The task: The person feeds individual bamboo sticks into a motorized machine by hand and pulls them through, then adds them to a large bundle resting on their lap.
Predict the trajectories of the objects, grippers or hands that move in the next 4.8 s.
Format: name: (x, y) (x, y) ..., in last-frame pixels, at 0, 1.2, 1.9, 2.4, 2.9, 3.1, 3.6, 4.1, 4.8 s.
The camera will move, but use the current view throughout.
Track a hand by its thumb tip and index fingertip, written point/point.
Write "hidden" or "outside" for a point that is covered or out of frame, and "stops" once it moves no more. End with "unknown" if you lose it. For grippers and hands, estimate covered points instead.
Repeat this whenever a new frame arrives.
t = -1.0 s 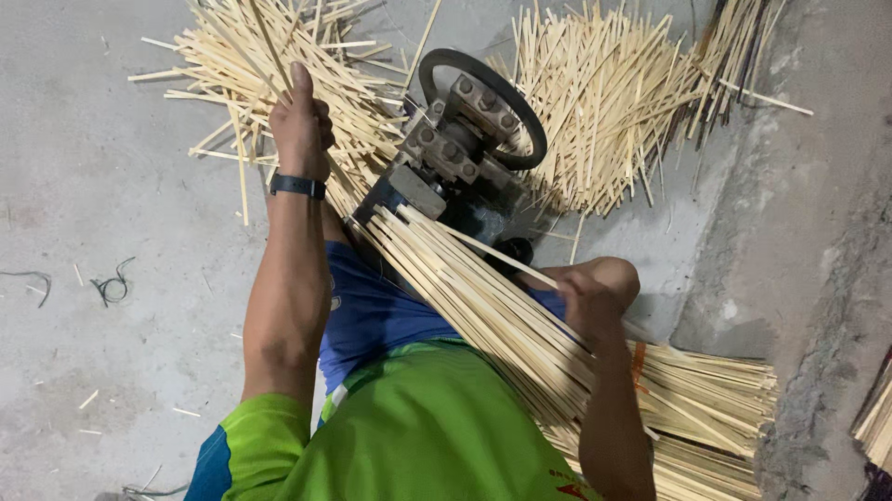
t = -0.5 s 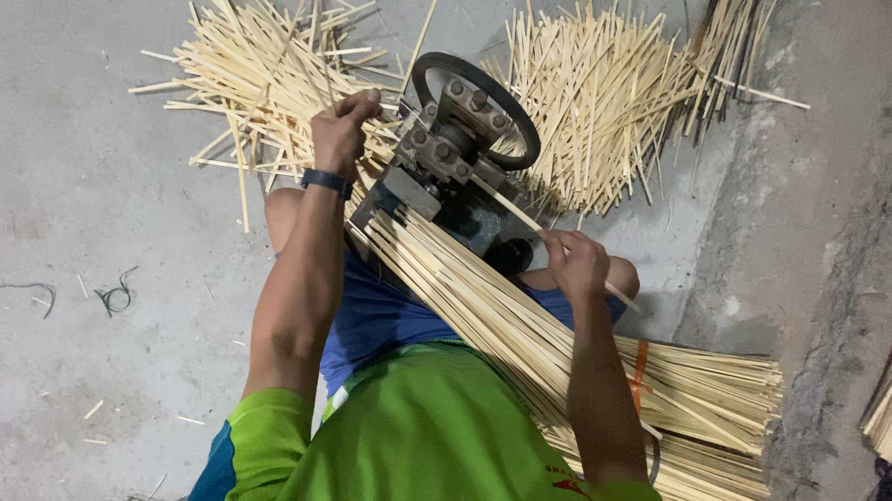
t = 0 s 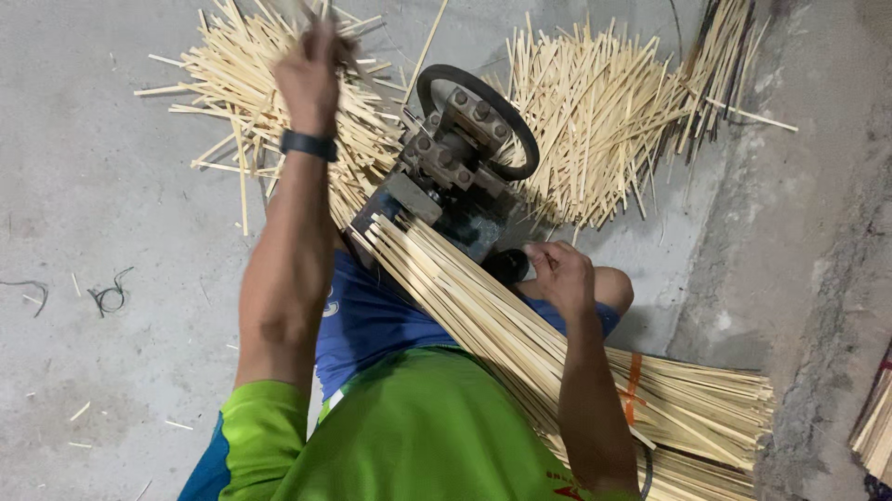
handful of thin bamboo strips: (300, 21) (252, 135) (255, 143) (267, 150) (316, 86) (346, 66) (270, 15) (299, 41) (328, 69)
flat bamboo stick: hidden (585, 282) (504, 214) hidden hidden hidden hidden hidden hidden
flat bamboo stick: hidden hidden hidden (522, 282) (553, 250) (493, 200) (353, 90) hidden hidden
flat bamboo stick: hidden hidden hidden hidden hidden hidden hidden (597, 170) (475, 191)
left hand: (331, 24)/(346, 36) (347, 186)/(361, 196) (334, 194)/(347, 207) (336, 188)/(349, 201) (367, 115)/(370, 122) (392, 97)/(394, 115) (317, 10)/(333, 19) (512, 210)/(517, 212) (384, 100)/(390, 108)
right hand: (531, 247)/(534, 245) (590, 286)/(591, 290) (530, 253)/(534, 254) (530, 288)/(531, 288) (546, 251)/(553, 241) (530, 237)/(539, 226) (525, 239)/(531, 222) (604, 254)/(593, 254) (538, 237)/(542, 239)

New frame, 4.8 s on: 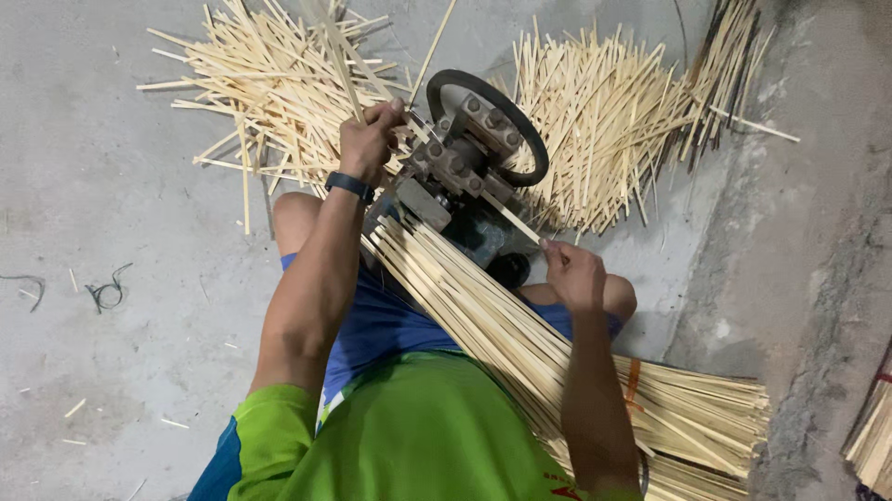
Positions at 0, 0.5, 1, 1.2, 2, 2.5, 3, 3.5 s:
handful of thin bamboo strips: (341, 70) (236, 36) (266, 71) (299, 82) (255, 28) (265, 88) (287, 103) (344, 66)
flat bamboo stick: (485, 196) (300, 79) hidden hidden hidden hidden hidden hidden
flat bamboo stick: hidden (539, 302) (580, 282) (562, 258) (342, 118) hidden hidden hidden
flat bamboo stick: hidden hidden hidden hidden hidden hidden (572, 276) (465, 175)
left hand: (397, 102)/(401, 111) (276, 28)/(298, 35) (310, 78)/(324, 96) (353, 96)/(355, 113) outside/(298, 26) (275, 69)/(283, 85) (328, 109)/(339, 129) (395, 95)/(398, 108)
right hand: (546, 244)/(550, 246) (532, 302)/(533, 296) (581, 283)/(587, 277) (549, 254)/(559, 247) (516, 267)/(519, 255) (519, 303)/(519, 297) (570, 272)/(576, 275) (533, 250)/(543, 248)

